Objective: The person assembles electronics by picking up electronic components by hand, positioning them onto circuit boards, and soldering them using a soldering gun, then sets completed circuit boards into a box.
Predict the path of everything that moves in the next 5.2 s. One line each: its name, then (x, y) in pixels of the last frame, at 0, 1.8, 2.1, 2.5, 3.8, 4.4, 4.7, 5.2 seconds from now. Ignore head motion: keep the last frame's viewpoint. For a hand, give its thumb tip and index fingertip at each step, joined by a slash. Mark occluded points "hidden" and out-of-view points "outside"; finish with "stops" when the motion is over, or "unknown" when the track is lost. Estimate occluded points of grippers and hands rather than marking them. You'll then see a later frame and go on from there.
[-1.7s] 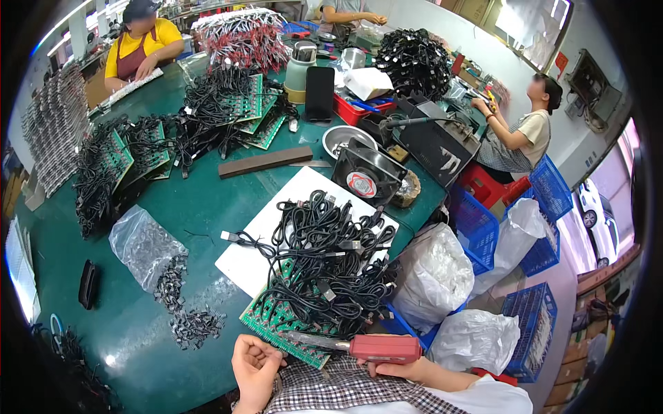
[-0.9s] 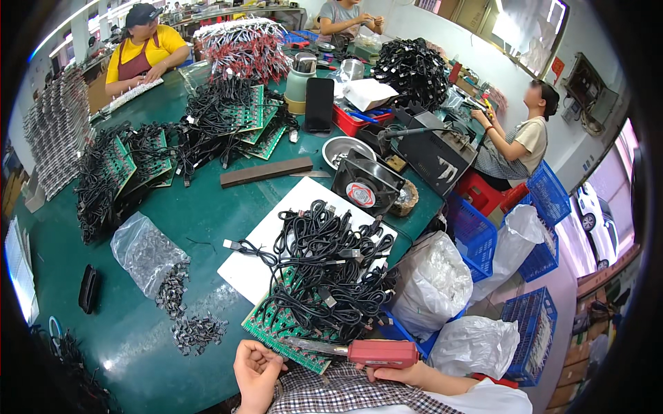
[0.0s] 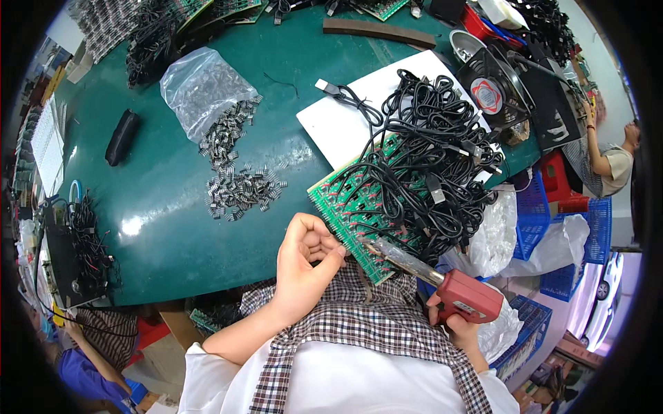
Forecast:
small metal electronic component: hidden hidden hidden hidden hidden hidden (257, 202) (276, 223)
left hand: (342, 248)/(325, 232) (341, 249)/(326, 235) (342, 250)/(326, 236) (343, 250)/(327, 236) (251, 208)/(250, 202) (253, 222)/(246, 207) (252, 208)/(248, 199) (268, 225)/(272, 214)
right hand: (450, 324)/(447, 271) (440, 327)/(437, 283) (437, 326)/(436, 282) (439, 328)/(438, 284) (448, 327)/(441, 284) (448, 327)/(442, 281) (447, 327)/(442, 281) (445, 328)/(436, 290)

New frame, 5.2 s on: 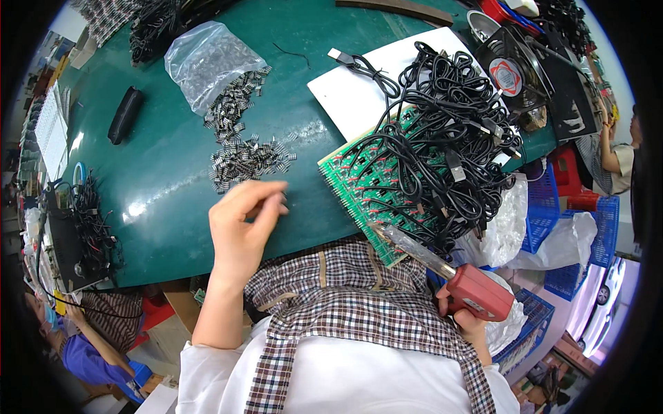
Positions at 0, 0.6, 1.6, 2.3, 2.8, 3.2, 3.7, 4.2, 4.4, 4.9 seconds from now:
small metal electronic component: (284, 198) (363, 239) (364, 236) (364, 237) (364, 237) hidden hidden hidden hidden hidden
small metal electronic component: hidden hidden hidden hidden hidden hidden hidden hidden (277, 200) (347, 253)
left hand: (275, 200)/(280, 188) (356, 236)/(347, 223) (358, 236)/(350, 225) (358, 236)/(349, 227) (358, 237)/(351, 226) (325, 229)/(312, 211) (258, 189)/(246, 182) (256, 184)/(249, 182) (271, 203)/(266, 195) (340, 251)/(347, 240)
right hand: (458, 317)/(449, 275) (459, 319)/(451, 277) (450, 318)/(451, 274) (452, 320)/(456, 275) (449, 320)/(454, 280) (454, 323)/(457, 278) (461, 320)/(451, 290) (450, 324)/(459, 278) (448, 324)/(458, 280) (453, 325)/(454, 281)

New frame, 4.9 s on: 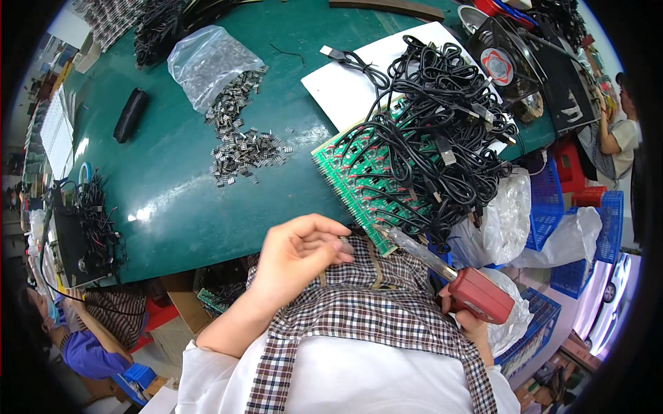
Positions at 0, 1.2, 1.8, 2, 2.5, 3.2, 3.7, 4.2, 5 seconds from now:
red soldering gun: (467, 288) (469, 288) (465, 286) (462, 286) (468, 289) (473, 289) (480, 290) (479, 301) (470, 294)
small metal electronic component: (343, 243) (366, 235) (365, 233) (365, 233) (366, 233) hidden hidden hidden hidden
small metal electronic component: hidden hidden hidden hidden hidden hidden hidden (287, 201) (372, 243)
left hand: (336, 240)/(343, 230) (361, 236)/(357, 190) (359, 236)/(355, 190) (358, 235)/(355, 190) (359, 235)/(355, 189) (360, 238)/(355, 188) (258, 183)/(249, 175) (281, 209)/(281, 198) (367, 244)/(361, 215)
right hand: (453, 318)/(454, 274) (458, 317)/(451, 279) (454, 316)/(451, 271) (451, 315)/(450, 272) (457, 316)/(455, 275) (461, 319)/(455, 280) (461, 322)/(460, 289) (455, 328)/(458, 299) (460, 321)/(456, 281)

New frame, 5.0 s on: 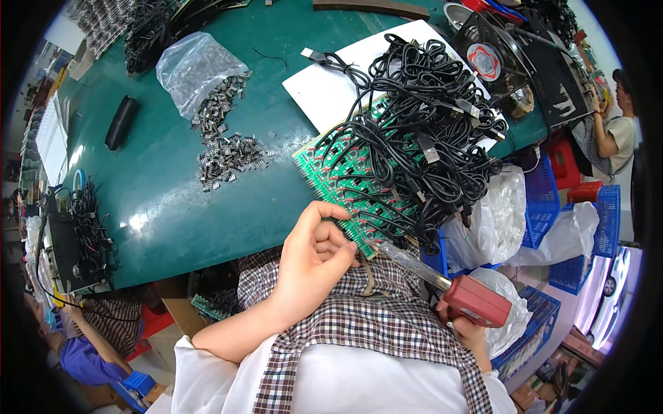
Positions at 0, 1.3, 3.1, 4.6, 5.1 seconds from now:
small metal electronic component: hidden hidden (321, 244) (361, 254) (361, 253)
left hand: (353, 247)/(346, 217) (350, 246)/(344, 217) (310, 244)/(312, 233) (356, 253)/(341, 243) (355, 253)/(342, 243)

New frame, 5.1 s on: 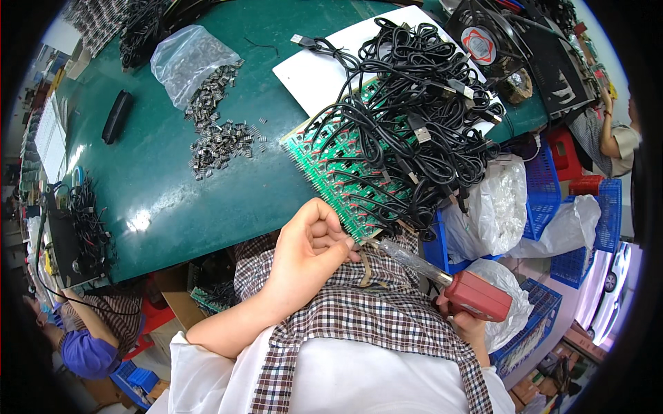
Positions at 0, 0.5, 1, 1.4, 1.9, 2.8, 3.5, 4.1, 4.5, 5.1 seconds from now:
red soldering gun: (464, 291) (459, 293) (474, 289) (487, 288) (535, 93) (429, 54) (430, 57) (469, 47) (458, 42) (464, 45)
green circuit board with black cables: (357, 167) (357, 167) (357, 167) (357, 167) (353, 162) (385, 176) (376, 179) (354, 162) (352, 158) (356, 154)
left hand: (350, 241)/(336, 230) (350, 241)/(336, 230) (349, 240)/(339, 228) (289, 180)/(287, 164) (322, 173)/(304, 131) (336, 160)/(298, 109) (331, 159)/(295, 112) (320, 181)/(322, 157) (346, 182)/(333, 155) (341, 177)/(335, 156)
right hand: (453, 320)/(449, 276) (437, 321)/(448, 280) (460, 320)/(452, 281) (457, 314)/(484, 278) (551, 128)/(515, 79) (437, 63)/(400, 48) (435, 67)/(403, 45) (493, 59)/(440, 28) (484, 60)/(434, 30) (485, 63)/(437, 28)

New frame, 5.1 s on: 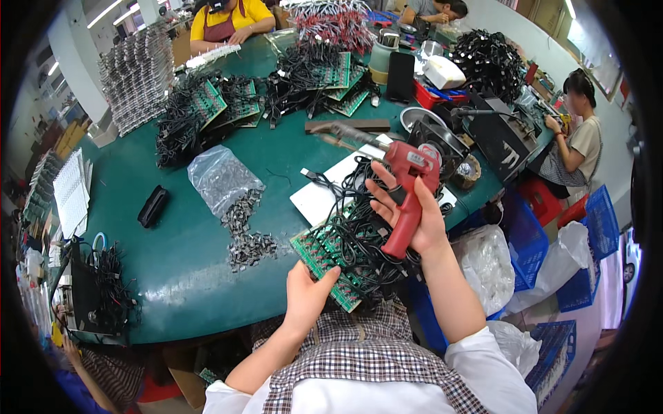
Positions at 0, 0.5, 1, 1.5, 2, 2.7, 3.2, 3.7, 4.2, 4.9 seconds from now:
red soldering gun: (408, 168) (485, 179) (487, 212) (489, 207) (484, 260) (425, 278) (419, 289) (417, 294) stops
green circuit board with black cables: (346, 252) (351, 270) (205, 376) hidden hidden hidden hidden hidden hidden hidden
left hand: (338, 268)/(333, 255) (332, 256)/(348, 238) (194, 385)/(205, 363) (224, 355)/(218, 333) (235, 272)/(229, 266) (314, 246)/(312, 233) (316, 248)/(309, 229) stops
right hand: (420, 178)/(392, 159) (505, 186)/(478, 162) (502, 219)/(479, 206) (500, 226)/(480, 205) (488, 288)/(469, 270) (417, 310)/(413, 275) (400, 313)/(398, 299) (397, 318)/(399, 307) stops

